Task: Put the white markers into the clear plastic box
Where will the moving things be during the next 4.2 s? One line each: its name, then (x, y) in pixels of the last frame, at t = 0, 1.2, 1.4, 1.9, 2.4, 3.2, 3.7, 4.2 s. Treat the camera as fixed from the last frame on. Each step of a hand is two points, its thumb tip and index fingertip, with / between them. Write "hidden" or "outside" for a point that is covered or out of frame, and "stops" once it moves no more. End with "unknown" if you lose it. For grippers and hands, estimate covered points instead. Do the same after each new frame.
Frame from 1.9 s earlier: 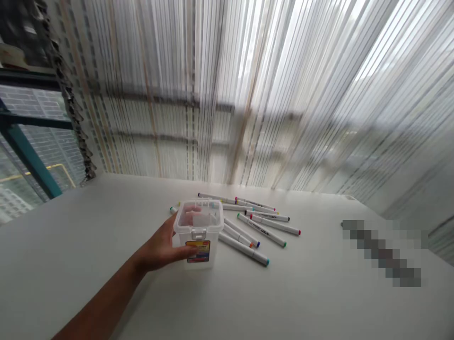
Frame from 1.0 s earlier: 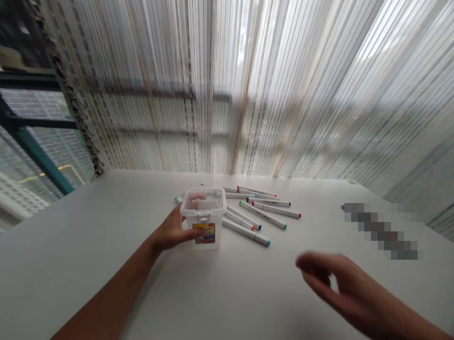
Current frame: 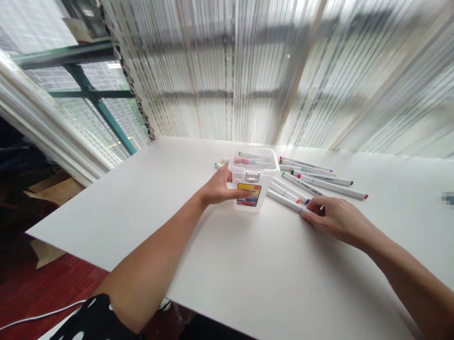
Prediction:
white marker with teal ends: (289, 204) (240, 159) (238, 161) (238, 175) stops
white marker with dark blue ends: (292, 191) (292, 191) (292, 191) (292, 191) (293, 187) (258, 149) (245, 174) (249, 176)
right hand: (302, 211)/(312, 218) (243, 153)/(242, 152) (243, 154)/(240, 149) (281, 139)/(280, 140) (301, 190)/(301, 192) (255, 124)/(259, 134) (241, 150)/(248, 164) (245, 140)/(247, 157)

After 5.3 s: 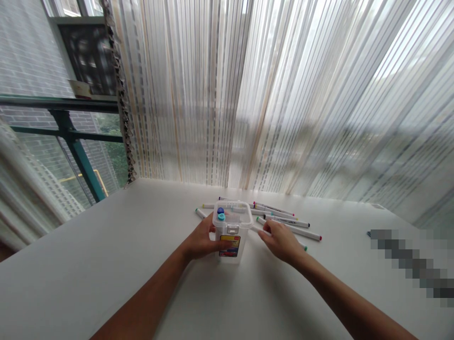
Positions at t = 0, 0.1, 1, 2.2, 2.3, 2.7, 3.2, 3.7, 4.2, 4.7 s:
white marker with teal ends: (221, 233) (221, 233) (222, 231) (239, 223) stops
white marker with dark blue ends: (221, 226) (221, 226) (221, 226) (221, 226) (221, 226) (221, 226) (221, 226) (223, 221) (226, 216) (227, 217)
white marker with orange ends: (260, 232) (260, 231) (262, 246) stops
white marker with purple ends: (236, 201) (236, 201) (236, 201) (236, 201) (236, 201) (236, 195) (243, 179) (224, 215) stops
right hand: (261, 231)/(263, 235) (262, 231)/(265, 235) (223, 207)/(216, 208) (263, 197)/(260, 200) (261, 199)/(257, 200) (250, 198)/(249, 198) (260, 152)/(260, 159) (227, 206)/(230, 204) (229, 204)/(227, 206) (225, 205)/(226, 201)

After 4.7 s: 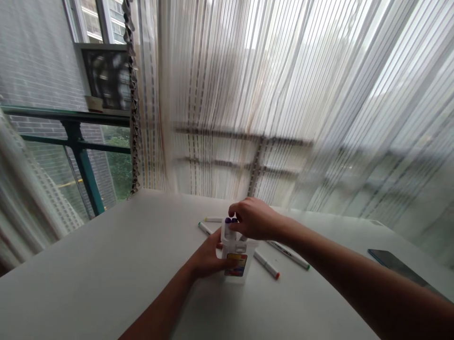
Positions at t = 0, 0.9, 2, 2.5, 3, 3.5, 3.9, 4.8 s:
white marker with teal ends: (243, 239) (243, 239) (244, 234) (235, 241) (237, 242) (228, 238) (228, 244) (228, 251)
white marker with light blue ends: hidden (257, 225) hidden (278, 216) (276, 215) (249, 218) (247, 224) (251, 220)
right hand: (231, 222)/(231, 219) (269, 228)/(266, 228) (254, 227)/(254, 228) (251, 232)/(247, 232) (247, 235)/(250, 235) (229, 225)/(235, 228) (228, 230)/(234, 236) (236, 225)/(240, 227)

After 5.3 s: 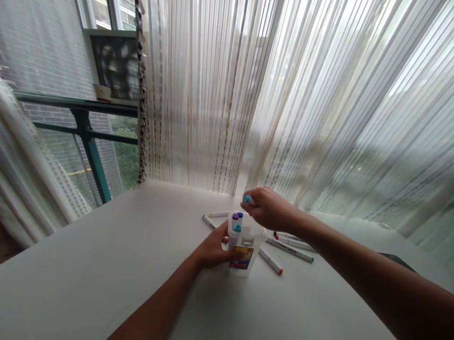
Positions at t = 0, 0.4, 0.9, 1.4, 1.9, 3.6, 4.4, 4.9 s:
white marker with light blue ends: (261, 204) (262, 203) (238, 232) (236, 240) stops
white marker with yellow ends: hidden (287, 226) (287, 226) (287, 226) (287, 226) (287, 226) (280, 217) (282, 196)
right hand: (244, 203)/(252, 213) (252, 169)/(267, 193) (230, 219)/(238, 221) (235, 220)/(236, 230) (236, 223)/(235, 228) (262, 224)/(258, 223) (283, 222)/(279, 221) (273, 189)/(278, 173)

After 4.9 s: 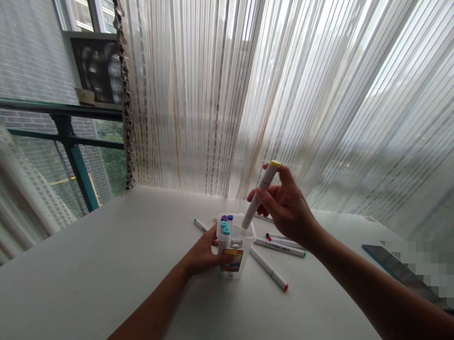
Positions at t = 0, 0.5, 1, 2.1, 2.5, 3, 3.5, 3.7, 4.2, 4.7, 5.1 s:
white marker with yellow ends: (259, 195) (236, 226) (233, 241) (233, 243) stops
white marker with pale yellow ends: (233, 226) (233, 226) (233, 226) (233, 226) (233, 226) (233, 226) (234, 225) (248, 212) (251, 208) (243, 209) (239, 218)
right hand: (256, 189)/(261, 173) (234, 215)/(236, 214) (230, 227)/(231, 234) (229, 228)/(236, 241) (238, 212)/(234, 218) (252, 230)/(252, 232) (252, 226)/(252, 227) (260, 202)/(261, 206) (261, 184)/(266, 193) (255, 188)/(258, 196) (245, 199)/(248, 207)

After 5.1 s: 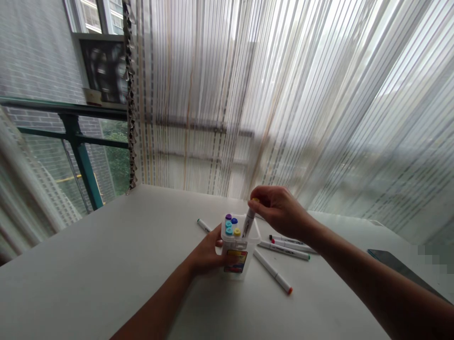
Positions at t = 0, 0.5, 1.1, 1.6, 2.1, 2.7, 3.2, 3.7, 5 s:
white marker with pale yellow ends: (248, 222) (240, 237) (238, 237) (239, 240) (240, 240) (241, 241) (246, 240) (237, 238) (236, 241)
right hand: (251, 201)/(254, 209) (239, 218)/(241, 227) (238, 221)/(234, 230) (237, 217)/(232, 220) (241, 220)/(237, 223) (236, 218)/(234, 220) (255, 232)/(251, 236) (240, 224)/(236, 228) (272, 217)/(271, 225)

